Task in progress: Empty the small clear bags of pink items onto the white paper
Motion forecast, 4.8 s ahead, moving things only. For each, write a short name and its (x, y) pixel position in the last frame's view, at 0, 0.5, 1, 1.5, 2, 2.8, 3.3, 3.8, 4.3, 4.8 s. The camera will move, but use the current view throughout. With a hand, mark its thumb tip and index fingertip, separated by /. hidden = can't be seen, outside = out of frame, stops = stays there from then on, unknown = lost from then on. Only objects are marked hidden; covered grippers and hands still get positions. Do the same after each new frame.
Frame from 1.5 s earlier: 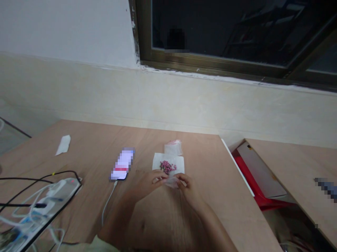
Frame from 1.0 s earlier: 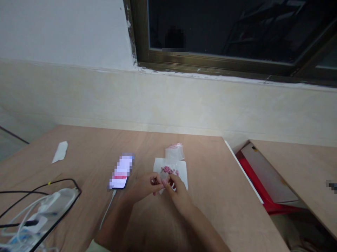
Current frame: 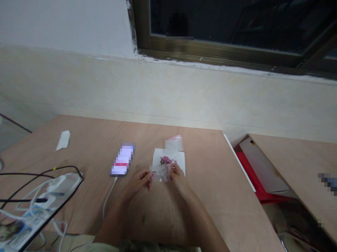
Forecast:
small clear zip bag: (161, 174) (157, 165) (159, 164) (160, 163) (162, 163) (162, 163) (162, 172) (162, 181) (164, 181) (162, 172)
left hand: (153, 173)/(151, 180) (150, 166)/(148, 169) (152, 161)/(150, 169) (154, 159)/(151, 167) (156, 159)/(152, 166) (154, 161)/(151, 169) (158, 163)/(161, 165) (156, 171)/(157, 175) (161, 167)/(161, 172) (155, 161)/(157, 165)

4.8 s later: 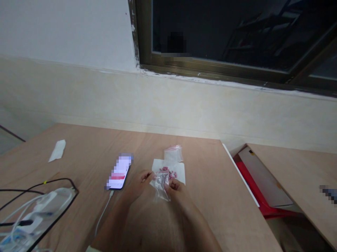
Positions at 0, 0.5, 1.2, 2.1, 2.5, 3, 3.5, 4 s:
small clear zip bag: (162, 185) (175, 154) stops
left hand: (154, 174)/(156, 178) (141, 188)/(141, 192) (141, 191)/(141, 196) stops
right hand: (166, 182)/(167, 187) (185, 158)/(185, 162) (191, 189)/(188, 191) (190, 189)/(188, 192) (190, 190)/(188, 192) (190, 189)/(188, 193) (190, 189)/(189, 192) (187, 179)/(185, 183)

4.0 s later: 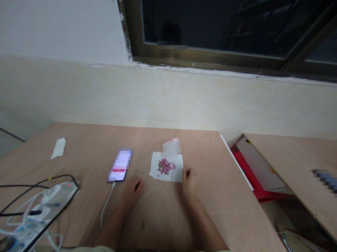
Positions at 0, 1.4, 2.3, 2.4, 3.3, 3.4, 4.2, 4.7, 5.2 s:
small clear zip bag: (171, 146) (156, 180) (153, 183) (153, 183) (157, 173) stops
left hand: (141, 182)/(141, 187) (152, 182)/(149, 187) (154, 190)/(161, 173) (158, 193)/(161, 171) (160, 177)/(161, 165) (159, 177)/(160, 165) (159, 178)/(160, 166) (162, 177)/(162, 166) (160, 177)/(160, 164)
right hand: (185, 169)/(183, 173) (163, 182)/(162, 182) (160, 179)/(161, 187) (161, 176)/(162, 185) (171, 166)/(171, 166) (175, 166)/(175, 165) (176, 165)/(173, 164) stops

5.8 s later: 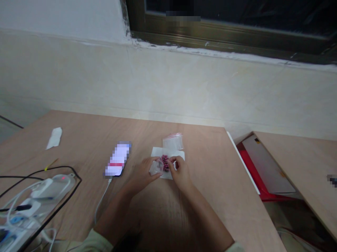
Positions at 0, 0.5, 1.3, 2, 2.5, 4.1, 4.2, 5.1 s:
small clear zip bag: (156, 167) (155, 167) (156, 166) (154, 166) (156, 165) (161, 180) (162, 177) (204, 172)
left hand: (160, 173)/(160, 160) (158, 174)/(158, 161) (160, 172)/(160, 160) (158, 171)/(157, 159) (159, 170)/(158, 158) (157, 170)/(158, 174) (158, 169)/(158, 172) (144, 170)/(143, 176)
right hand: (169, 161)/(168, 162) (175, 165)/(172, 165) (174, 161)/(171, 161) (168, 164)/(165, 164) (159, 168)/(158, 169) unknown

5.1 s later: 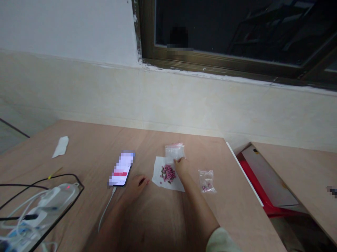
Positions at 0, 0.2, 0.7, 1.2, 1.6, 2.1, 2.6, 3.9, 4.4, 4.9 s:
small clear zip bag: (175, 152) (176, 153) (167, 182) (159, 197) (157, 197) (156, 183) (153, 186) (156, 176) stops
left hand: (148, 179)/(148, 185) (149, 179)/(148, 185) (158, 177)/(158, 180) (159, 193)/(156, 197) (156, 190)/(150, 196) (151, 187)/(163, 175) (158, 194)/(159, 178) (157, 183)/(158, 170) (160, 183)/(160, 170) (161, 182)/(161, 170)
right hand: (175, 159)/(176, 161) (181, 158)/(180, 159) (175, 173)/(174, 173) (159, 189)/(162, 195) (161, 194)/(163, 199) (162, 186)/(165, 192) (174, 176)/(174, 176) (174, 172)/(172, 171) (170, 172)/(169, 170) (173, 172)/(171, 172)

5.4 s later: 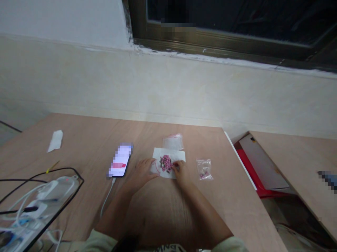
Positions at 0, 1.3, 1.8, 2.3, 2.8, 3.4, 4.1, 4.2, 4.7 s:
left hand: (157, 174)/(156, 161) (161, 170)/(158, 156) (150, 168)/(149, 165) (151, 168)/(149, 164) (151, 168)/(151, 164) (148, 168)/(147, 165) (151, 168)/(152, 164) (151, 169)/(150, 165) (148, 170)/(146, 167)
right hand: (173, 167)/(172, 165) (163, 164)/(162, 165) (174, 167)/(175, 163) (174, 164)/(173, 164) (169, 162)/(168, 162) (171, 172)/(171, 170) (166, 167)/(164, 165) (168, 167)/(167, 166) (169, 172)/(168, 171)

